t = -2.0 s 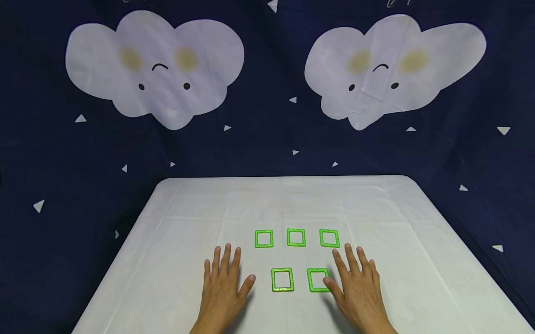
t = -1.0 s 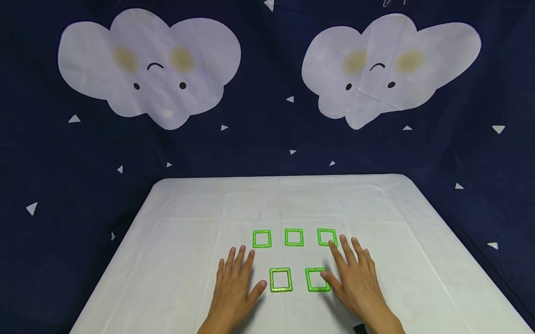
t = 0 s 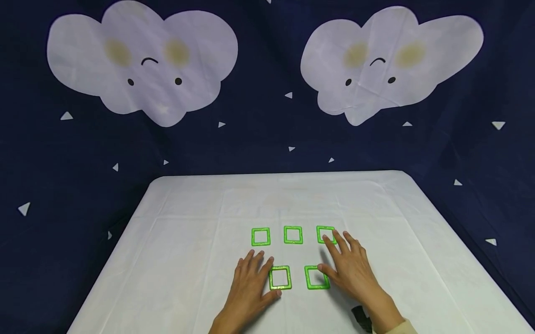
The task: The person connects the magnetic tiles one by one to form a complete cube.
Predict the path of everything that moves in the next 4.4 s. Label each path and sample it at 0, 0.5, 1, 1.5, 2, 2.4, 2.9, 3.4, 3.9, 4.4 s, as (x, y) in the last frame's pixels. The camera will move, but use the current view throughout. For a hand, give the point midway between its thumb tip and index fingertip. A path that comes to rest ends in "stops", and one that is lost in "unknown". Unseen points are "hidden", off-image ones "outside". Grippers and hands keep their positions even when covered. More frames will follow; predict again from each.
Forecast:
right hand: (322, 252) (319, 259) (318, 263) (320, 267) (323, 269) (325, 268) (325, 268) stops

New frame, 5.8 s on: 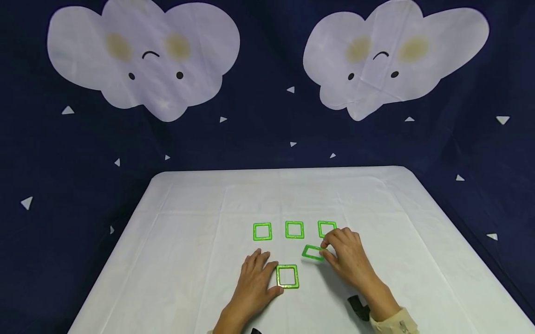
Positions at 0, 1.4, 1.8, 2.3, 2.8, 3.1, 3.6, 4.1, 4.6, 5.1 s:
green square magnetic tile: (314, 253) (293, 257) (290, 259) stops
left hand: (281, 278) (279, 278) (280, 279) (281, 279) (280, 279) (277, 273) (283, 260) (284, 260) stops
right hand: (323, 251) (300, 254) (296, 257) (296, 259) (295, 260) (295, 259) (297, 259) (297, 259) (302, 254) (324, 228)

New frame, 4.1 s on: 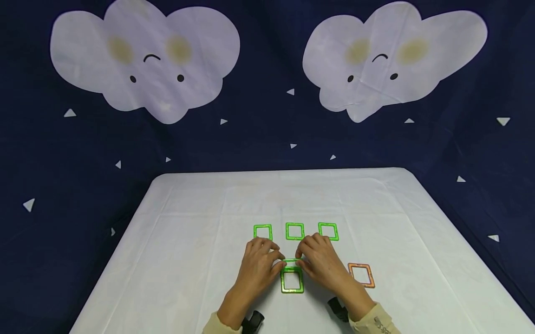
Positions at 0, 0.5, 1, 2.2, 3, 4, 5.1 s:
green square magnetic tile: (329, 231) (329, 231) (329, 231) (328, 231) (331, 232) (326, 228) (305, 259)
right hand: (298, 261) (303, 255) (325, 229) (332, 225) (335, 223) (336, 228) (315, 265)

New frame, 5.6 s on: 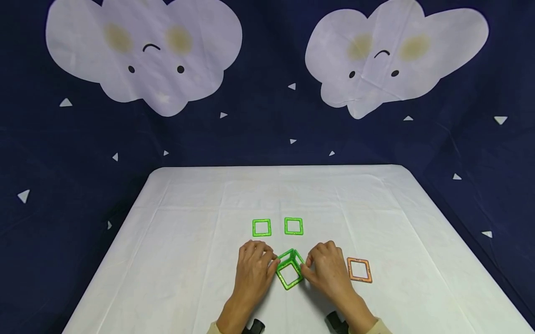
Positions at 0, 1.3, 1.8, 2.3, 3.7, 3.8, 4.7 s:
green square magnetic tile: (284, 257) (284, 256) (284, 259) (283, 268) stops
left hand: (278, 260) (279, 259) (284, 254) (289, 252) (285, 256) stops
right hand: (307, 267) (305, 265) (306, 264) (304, 260) (298, 220) stops

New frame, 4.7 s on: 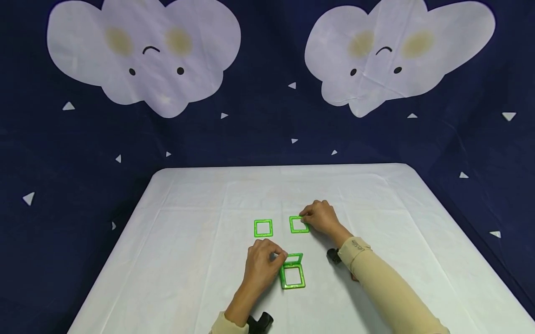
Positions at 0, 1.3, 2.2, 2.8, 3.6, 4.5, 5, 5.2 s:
green square magnetic tile: (293, 259) (292, 258) (287, 253) (285, 253) (287, 253) (285, 253) (281, 262) (281, 266)
green square magnetic tile: (299, 225) (304, 223) (311, 243) (307, 255) (301, 257) (298, 256) (295, 256) (294, 256)
right hand: (301, 218) (311, 217) (319, 240) (314, 253) (305, 256) (302, 256) stops

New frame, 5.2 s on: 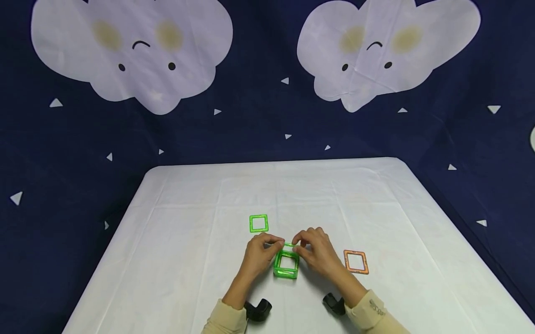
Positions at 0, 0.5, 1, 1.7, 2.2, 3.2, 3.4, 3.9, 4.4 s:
right hand: (295, 247) (291, 252) (290, 271) (292, 264) (288, 206) (262, 214) stops

